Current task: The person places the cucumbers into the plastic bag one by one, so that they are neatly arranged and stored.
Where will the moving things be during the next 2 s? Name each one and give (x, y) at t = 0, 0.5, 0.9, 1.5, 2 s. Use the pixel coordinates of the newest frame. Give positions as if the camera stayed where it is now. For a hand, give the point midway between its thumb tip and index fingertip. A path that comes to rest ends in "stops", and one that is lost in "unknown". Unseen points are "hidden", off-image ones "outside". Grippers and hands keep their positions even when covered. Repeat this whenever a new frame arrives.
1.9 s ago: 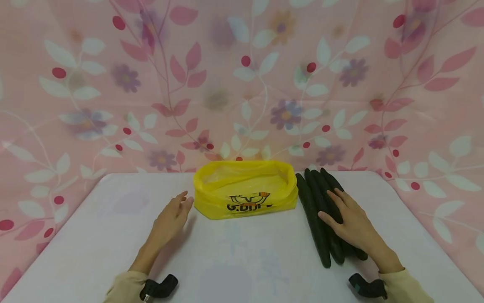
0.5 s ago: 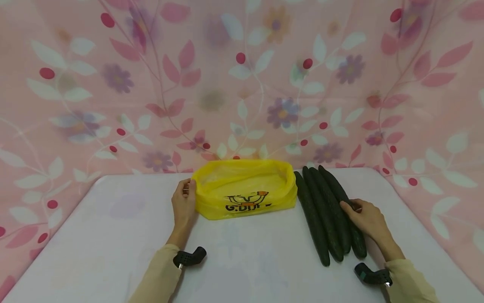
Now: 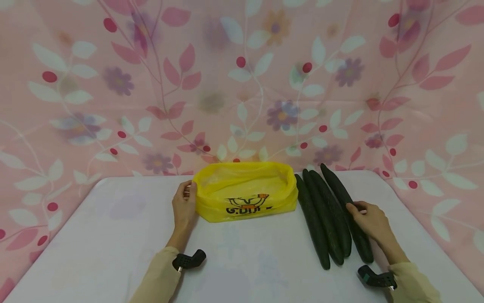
dark green cucumber: (349, 210) (355, 196) (350, 187) (330, 164) (327, 148)
right hand: (350, 205) (358, 194) (353, 181) (331, 166) (324, 156)

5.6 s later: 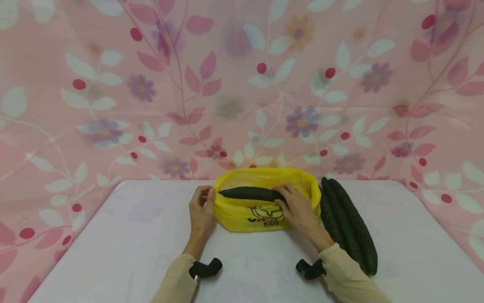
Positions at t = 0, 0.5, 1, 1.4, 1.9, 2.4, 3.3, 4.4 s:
dark green cucumber: (265, 194) (265, 204) (265, 210) stops
right hand: (272, 196) (268, 204) (268, 210) (272, 210) (282, 207) (296, 196) (332, 186) (349, 200)

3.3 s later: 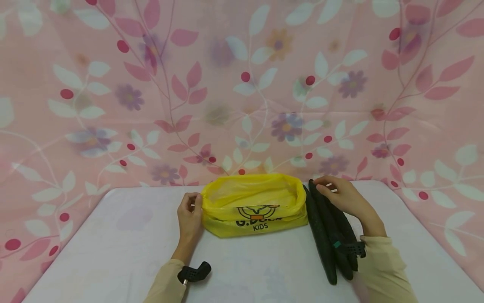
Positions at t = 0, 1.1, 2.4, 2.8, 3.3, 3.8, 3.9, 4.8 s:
dark green cucumber: (343, 224) (343, 224) (341, 220) (342, 209) (344, 192) (349, 176) (351, 172) (371, 152)
right hand: (315, 187) (333, 200) (335, 204) (334, 195) (341, 178) (351, 166) (354, 162) (375, 150)

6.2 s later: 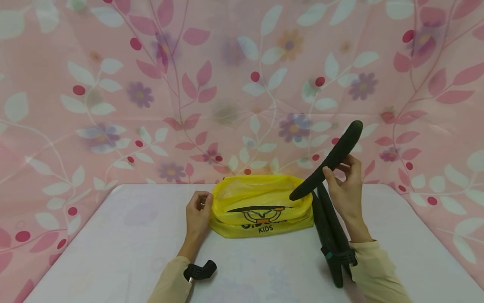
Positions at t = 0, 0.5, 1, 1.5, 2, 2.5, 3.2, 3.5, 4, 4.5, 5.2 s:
dark green cucumber: (331, 162) (311, 173) (298, 176) (284, 179) (267, 187) (260, 198) (261, 202) stops
right hand: (331, 162) (313, 169) (297, 173) (282, 179) (266, 187) (256, 197) (254, 199) (255, 200) (255, 200) (260, 199) (278, 195)

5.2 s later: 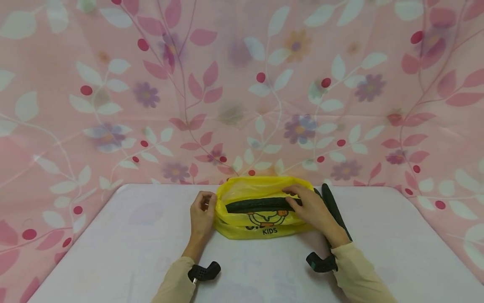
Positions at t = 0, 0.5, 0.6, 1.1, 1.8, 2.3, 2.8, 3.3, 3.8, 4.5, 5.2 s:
dark green cucumber: (341, 224) (341, 224) (341, 224) (341, 224) (345, 235) (345, 235) (345, 232) (345, 221) (350, 205) (351, 182) (346, 166)
right hand: (283, 196) (298, 197) (302, 196) (329, 197) (336, 215) (336, 216) (337, 214) (340, 202) (350, 186) (360, 171) (358, 163)

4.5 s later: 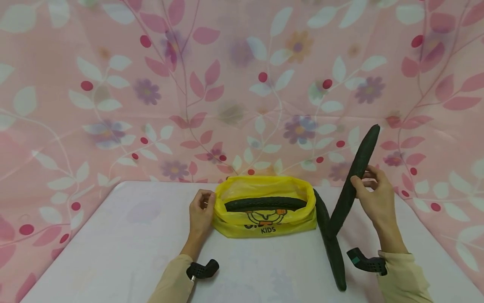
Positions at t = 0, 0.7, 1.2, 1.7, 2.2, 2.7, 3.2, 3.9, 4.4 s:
dark green cucumber: (353, 182) (354, 166) (356, 160) (351, 157) (322, 158) (291, 176) (266, 185) (258, 191) (260, 191)
right hand: (358, 172) (357, 165) (359, 160) (350, 161) (320, 162) (292, 172) (266, 186) (258, 190) (257, 189)

